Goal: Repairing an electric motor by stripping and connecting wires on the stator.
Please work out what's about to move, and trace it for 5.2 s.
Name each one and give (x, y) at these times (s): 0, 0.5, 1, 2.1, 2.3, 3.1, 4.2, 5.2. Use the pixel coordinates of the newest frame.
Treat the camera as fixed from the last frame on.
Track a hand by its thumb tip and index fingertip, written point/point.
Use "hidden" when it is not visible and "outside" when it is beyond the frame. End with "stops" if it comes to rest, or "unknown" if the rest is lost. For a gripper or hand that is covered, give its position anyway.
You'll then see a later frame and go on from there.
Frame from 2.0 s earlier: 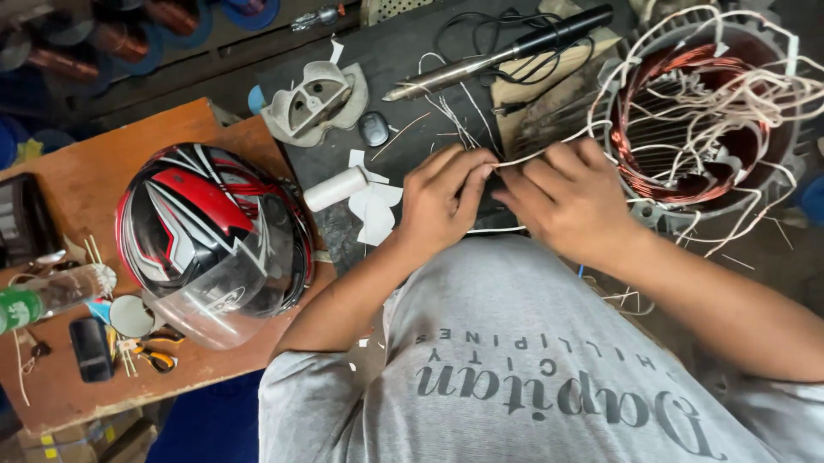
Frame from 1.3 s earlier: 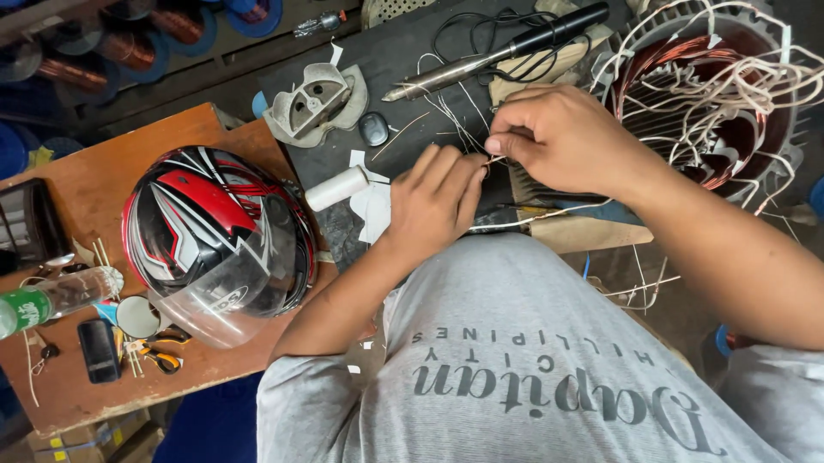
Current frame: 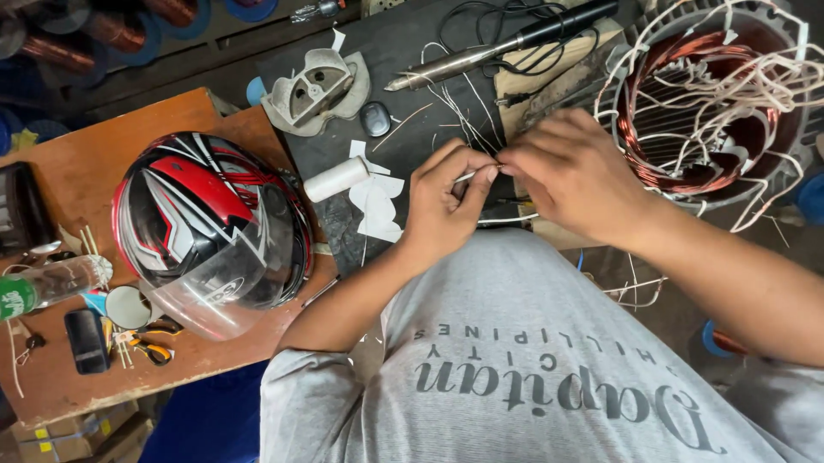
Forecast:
white lead wire with copper splice: (496, 166) (500, 167) (496, 168) (501, 164) (509, 164) (509, 167) (499, 160) (525, 194)
left hand: (490, 167)/(493, 178) (489, 166)/(493, 172) (491, 169)/(496, 178) (495, 165)/(503, 173) (500, 163)/(509, 172) (501, 166)/(511, 173) (494, 160)/(503, 168) (511, 198)/(516, 199)
right hand: (509, 171)/(506, 166) (517, 175)/(524, 166) (496, 170)/(509, 171) (508, 170)/(517, 177) (518, 170)/(530, 189) (514, 157)/(522, 174) (517, 155)/(510, 163) (767, 129)/(771, 127)

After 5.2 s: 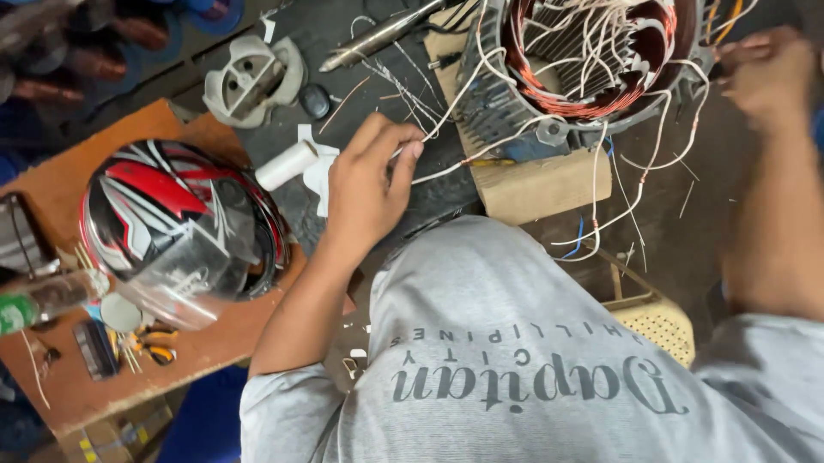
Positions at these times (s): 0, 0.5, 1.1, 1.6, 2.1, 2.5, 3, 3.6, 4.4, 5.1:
white lead wire with copper splice: (427, 138) (431, 144) (437, 146) (443, 142) (438, 143) (441, 145) (440, 144) (445, 147) (436, 119) (436, 112)
orange and black long-nose pliers: (729, 18) (711, 49) (663, 137) (546, 127) (545, 131) (544, 133) (541, 159) (557, 147) (577, 133) (512, 208)
left hand: (414, 143)/(421, 145) (421, 148)/(418, 152) (425, 146)/(421, 170) (427, 144)/(429, 154) (425, 145)/(426, 159) (429, 146)/(429, 155) (427, 150)/(428, 163) (431, 157)/(430, 165) (425, 123)/(428, 134) (425, 118)/(432, 124)
right hand: (732, 53)/(736, 50) (815, 80)/(812, 76) (724, 137)/(693, 115) (529, 128)/(579, 99) (522, 124)/(554, 91) (526, 124)/(553, 90) (533, 161)/(571, 128) unknown

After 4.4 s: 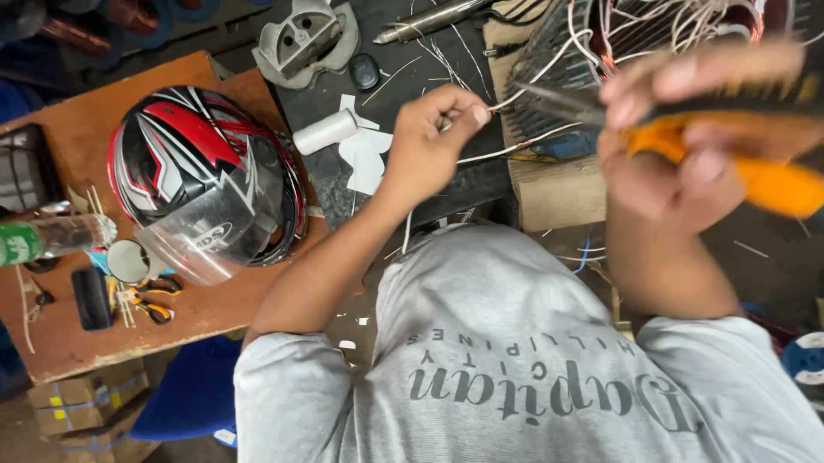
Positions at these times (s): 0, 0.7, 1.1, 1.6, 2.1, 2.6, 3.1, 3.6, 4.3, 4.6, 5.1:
white lead wire with copper splice: (494, 108) (494, 102) (496, 101) (489, 103) (483, 88) (490, 93) (489, 96) (483, 97) (465, 104) (485, 112) (497, 112)
orange and black long-nose pliers: (657, 131) (571, 196) (560, 195) (553, 67) (480, 4) (567, 152) (562, 62) outside outside (635, 157) (592, 210)
left hand: (483, 111)/(483, 122) (482, 106)/(487, 113) (486, 106)/(492, 112) (484, 106)/(480, 115) (474, 96)/(474, 103) (480, 106)/(484, 106) (482, 99)/(476, 111) (454, 102)/(464, 110) (453, 106)/(450, 115) (474, 110)/(476, 124) (485, 110)/(491, 124)
right hand: (695, 139)/(693, 113) (590, 234)/(598, 189) (565, 227)/(555, 170) (587, 9)/(592, 18) outside (583, 175)/(586, 144) (581, 36)/(577, 18) outside outside (684, 162)/(677, 117) (626, 260)/(664, 228)

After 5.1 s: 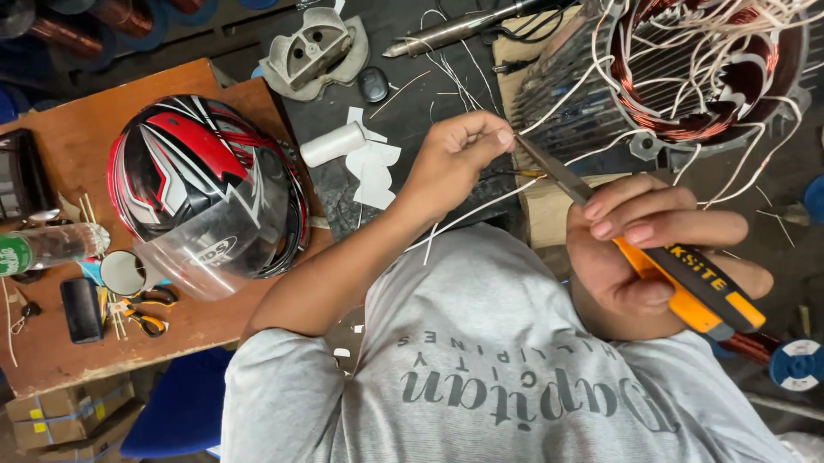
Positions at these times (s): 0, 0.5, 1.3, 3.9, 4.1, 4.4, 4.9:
orange and black long-nose pliers: (633, 244) (635, 231) (637, 212) hidden (796, 124) (706, 215) (661, 209)
left hand: (508, 132)/(513, 145) (515, 136)/(515, 149) (518, 138)/(521, 148) (509, 136)/(512, 137) (500, 147)/(500, 141) (514, 148)/(500, 173) (514, 154)/(514, 156)
right hand: (670, 296)/(711, 266) (684, 281)/(767, 260) (684, 251)/(769, 238) unknown

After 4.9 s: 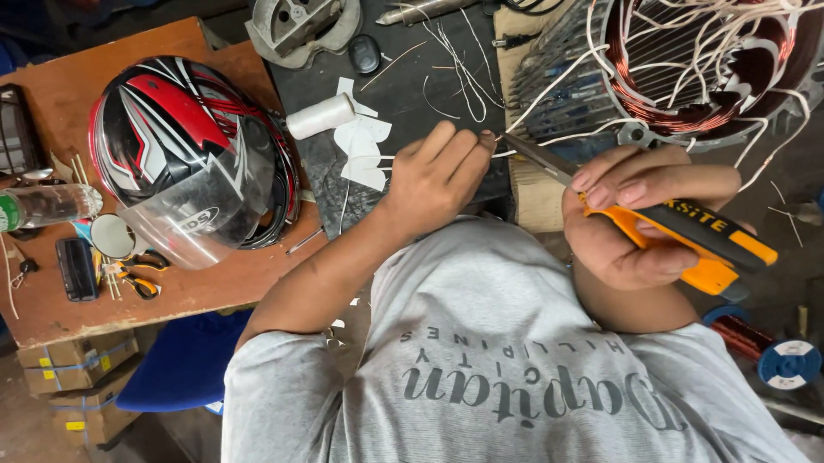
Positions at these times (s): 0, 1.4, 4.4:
white lead wire with copper splice: (502, 135) (500, 134) (444, 117)
left hand: (488, 141)/(488, 142) (488, 140)/(493, 140) (390, 152)/(405, 149)
right hand: (695, 262)/(655, 199) (703, 251)/(646, 193) (699, 186)/(688, 185)

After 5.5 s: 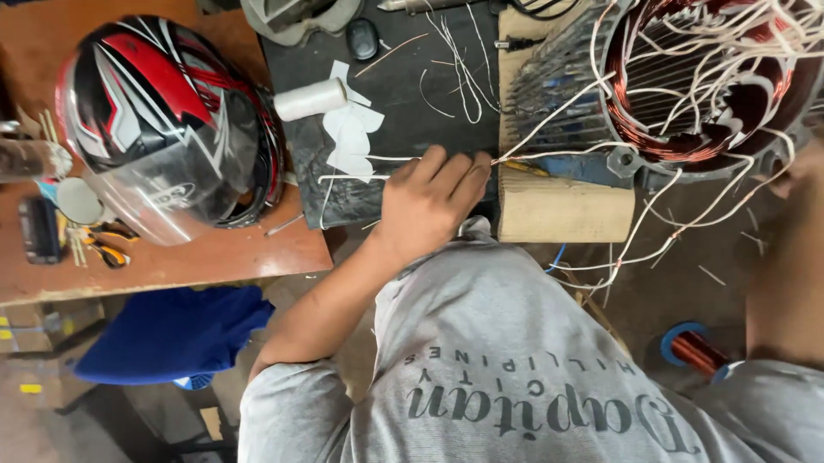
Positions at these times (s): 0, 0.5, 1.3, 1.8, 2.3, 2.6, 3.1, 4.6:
white lead wire with copper splice: (497, 159) (504, 146) (467, 108) (470, 106) (473, 106) (473, 106) (473, 108) (469, 99)
orange and black long-nose pliers: hidden hidden (534, 265) (523, 200) (510, 192) (510, 194) (522, 203) (811, 184)
left hand: (486, 172)/(484, 167) (491, 154)/(501, 149) (462, 109)/(456, 110) (461, 111)/(458, 107) (461, 119)/(458, 110) (458, 122)/(460, 110) (452, 117)/(458, 109) (438, 100)/(433, 124)

